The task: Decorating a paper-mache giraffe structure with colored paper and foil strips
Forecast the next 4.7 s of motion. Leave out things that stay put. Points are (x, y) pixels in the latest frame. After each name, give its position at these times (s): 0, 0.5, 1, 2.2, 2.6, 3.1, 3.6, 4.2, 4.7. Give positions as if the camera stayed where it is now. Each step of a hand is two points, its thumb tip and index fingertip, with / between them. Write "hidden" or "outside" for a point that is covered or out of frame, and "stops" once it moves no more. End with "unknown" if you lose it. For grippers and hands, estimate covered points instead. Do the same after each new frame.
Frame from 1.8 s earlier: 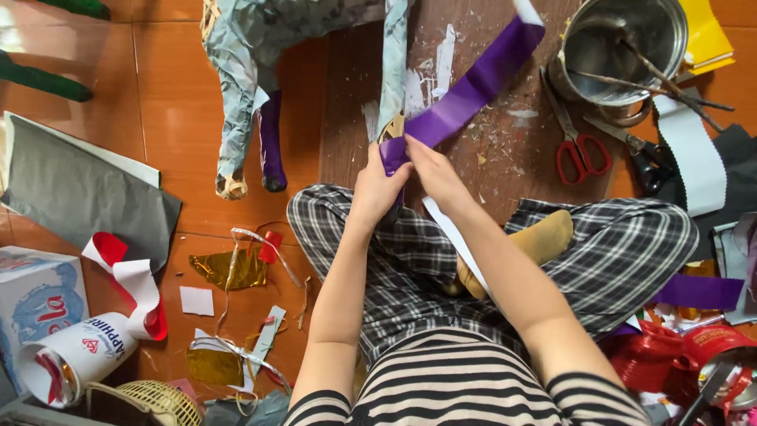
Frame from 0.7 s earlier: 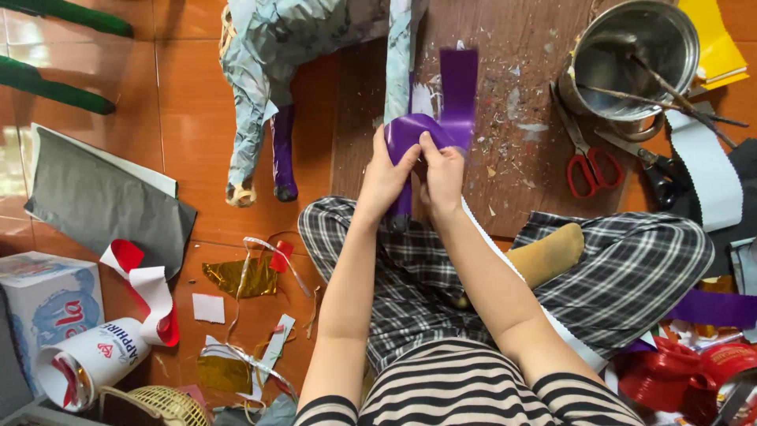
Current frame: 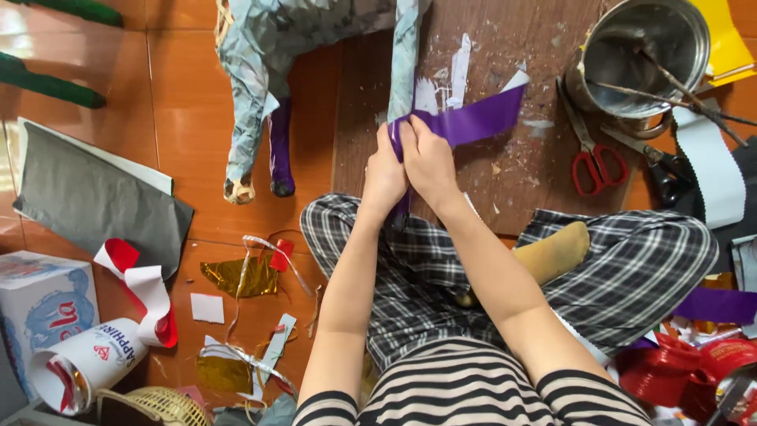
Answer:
paper-mache giraffe: (310, 30) (309, 30) (304, 33) (290, 40) (301, 40) (291, 26) (297, 69) (268, 78) (270, 56)
purple foil strip with white backing: (461, 123) (376, 131) (450, 86) (367, 115) (429, 69) (406, 78) (380, 110) (361, 78) (354, 75)
left hand: (415, 154)/(391, 126) (403, 142)/(327, 93) (388, 103)/(356, 69) (391, 125)/(311, 80) (435, 94)/outside (412, 97)/(377, 70) (418, 145)/(377, 94) (369, 96)/(330, 58) (356, 91)/(339, 55)
right hand: (401, 127)/(405, 120) (392, 109)/(388, 114) (419, 116)/(410, 128) (364, 100)/(370, 90) (403, 91)/(392, 98) (407, 94)/(409, 115) (382, 70)/(387, 89) (542, 103)/(563, 84) (606, 59)/(614, 66)

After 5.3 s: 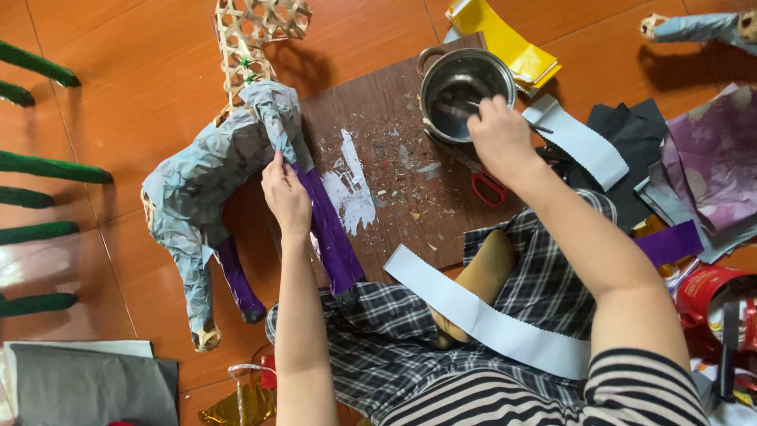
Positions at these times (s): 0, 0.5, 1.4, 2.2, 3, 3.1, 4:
paper-mache giraffe: (227, 154) (209, 147) (239, 144) (226, 155) (229, 125) (226, 123) (220, 123)
purple foil strip with white backing: (310, 189) (306, 171) (328, 170) (324, 166) (324, 150) (323, 149) (326, 155)
thin glue stick: (467, 116) (473, 139) (356, 198) (499, 155) (513, 175) stops
left hand: (288, 167)/(280, 149) (277, 164)/(271, 141) (315, 189)/(290, 152) (262, 176)/(307, 153) (347, 204)/(299, 170) (345, 203)/(299, 169) (348, 214)/(303, 177)
right hand: (476, 124)/(480, 125) (503, 175)/(493, 168) (382, 204)/(367, 200) (504, 166)/(510, 151) (328, 133)/(328, 146) (328, 133)/(329, 146) (329, 108)/(300, 128)

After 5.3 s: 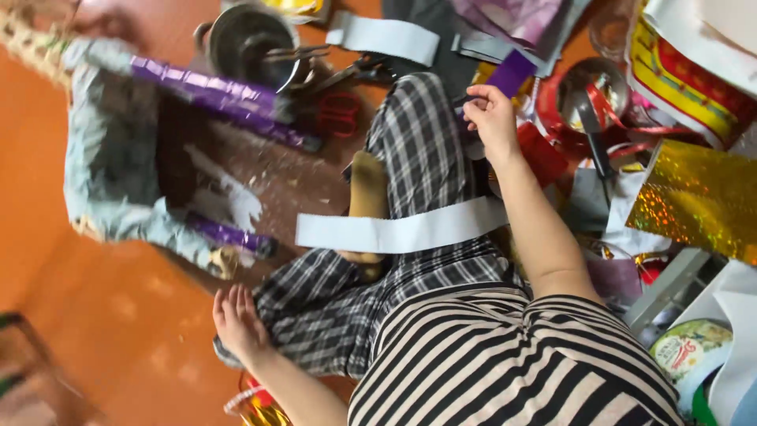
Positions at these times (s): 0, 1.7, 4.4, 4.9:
rectangular gold foil piece: hidden outside (282, 416) (269, 341)
white paper sheet: hidden hidden (274, 397) (268, 322)
left hand: (223, 301)/(221, 290) (303, 347)/(305, 349) (303, 380)/(298, 395) (302, 321)/(293, 327)
right hand: (468, 107)/(468, 91) (399, 41)/(391, 36) unknown

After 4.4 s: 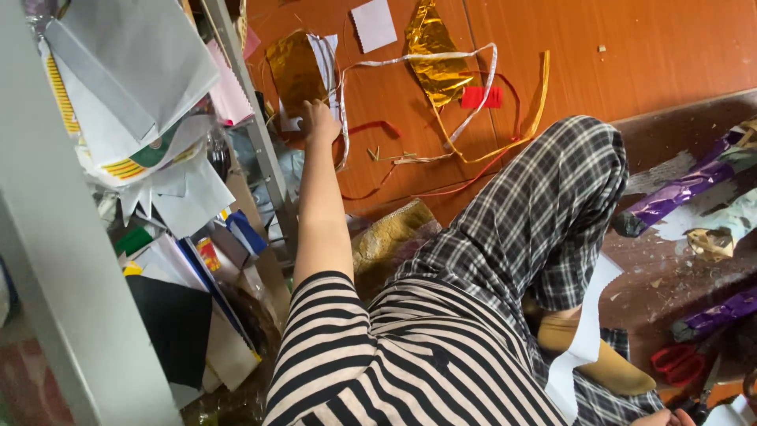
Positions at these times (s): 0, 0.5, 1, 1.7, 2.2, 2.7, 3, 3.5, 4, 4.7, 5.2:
rectangular gold foil piece: (296, 71) (396, 100) (407, 115) (448, 165) (441, 157) (441, 157) (441, 157) (441, 157) (441, 157) (475, 102) (514, 77)
white paper sheet: (322, 71) (420, 108) (426, 117) (425, 145) (425, 154) (425, 154) (425, 154) (425, 154) (425, 154) (464, 93) (491, 82)
small white paper square: (374, 25) (374, 25) (374, 25) (374, 25) (418, 43) (424, 56) (428, 58) (432, 58) hidden hidden hidden
left hand: (336, 119)/(319, 106) (417, 158)/(411, 143) (388, 51)/(379, 24) (440, 139)/(428, 132) (397, 65)/(386, 45) (405, 75)/(395, 56) (412, 83)/(398, 62) (415, 81)/(406, 58) outside (482, 151)/(466, 107) (513, 108)/(507, 101)

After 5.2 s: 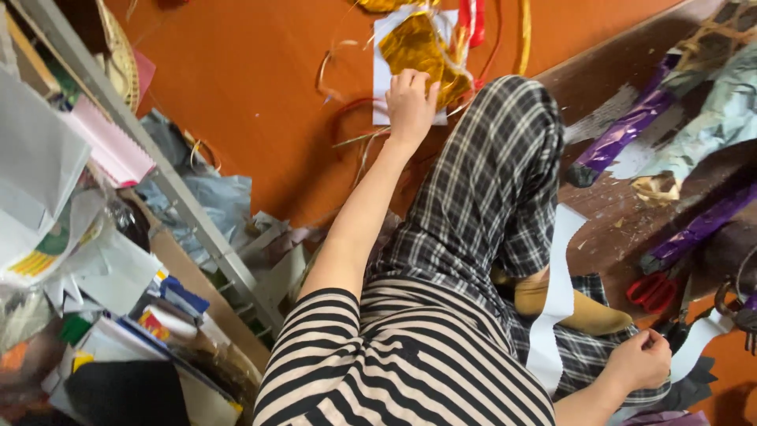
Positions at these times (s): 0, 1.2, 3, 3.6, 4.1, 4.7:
rectangular gold foil piece: (423, 57) (408, 69) stops
white paper sheet: (405, 65) (391, 81) stops
bunch of thin white, gold and red ribbons: (470, 53) (457, 20) (476, 60) (547, 146) (702, 340) (542, 199)
left hand: (436, 85)/(428, 79) (450, 55)/(447, 44) (517, 82)/(564, 32) (551, 155)/(568, 165) (361, 95)/(351, 90) (506, 184)/(506, 180)
right hand: (650, 331)/(650, 333) (611, 342)/(610, 342) (647, 215)/(652, 206) (504, 178)/(542, 150) (726, 347)/(699, 330) (553, 206)/(555, 183)

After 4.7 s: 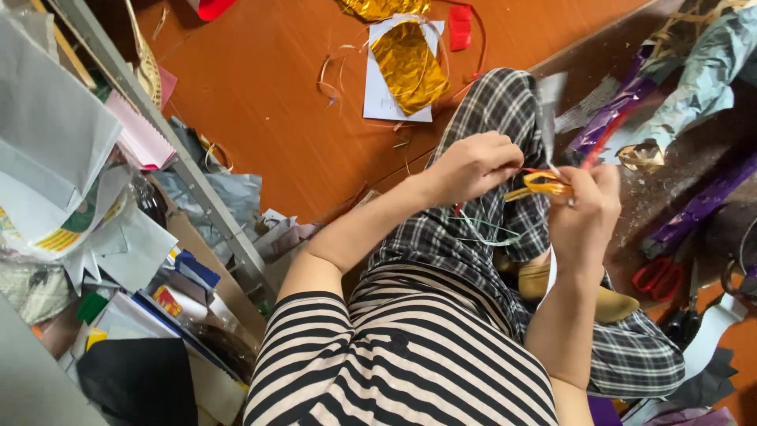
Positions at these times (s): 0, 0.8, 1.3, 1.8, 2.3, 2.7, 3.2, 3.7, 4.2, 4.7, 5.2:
bunch of thin white, gold and red ribbons: (546, 180) (577, 176) (554, 157) (542, 128) (513, 192) (533, 137) (521, 192) (510, 173) (520, 179) (479, 117) (462, 102)
left hand: (511, 167)/(511, 163) (587, 197)/(593, 156) (564, 174)/(567, 135) (555, 145)/(557, 125) (506, 188)/(512, 198) (536, 152)/(528, 163) (513, 194)/(515, 185) (502, 167)/(511, 159) (513, 172)/(525, 160) (468, 119)/(467, 110) (452, 108)/(451, 102)
right hand: (558, 188)/(560, 165) (580, 181)/(586, 144) (571, 170)/(551, 135) (506, 194)/(508, 206) (528, 225)/(523, 214) (541, 190)/(544, 181) (546, 165)/(535, 165) (491, 186)/(491, 187) (493, 160)/(488, 174) (491, 99)/(488, 78) (461, 149)/(454, 139)

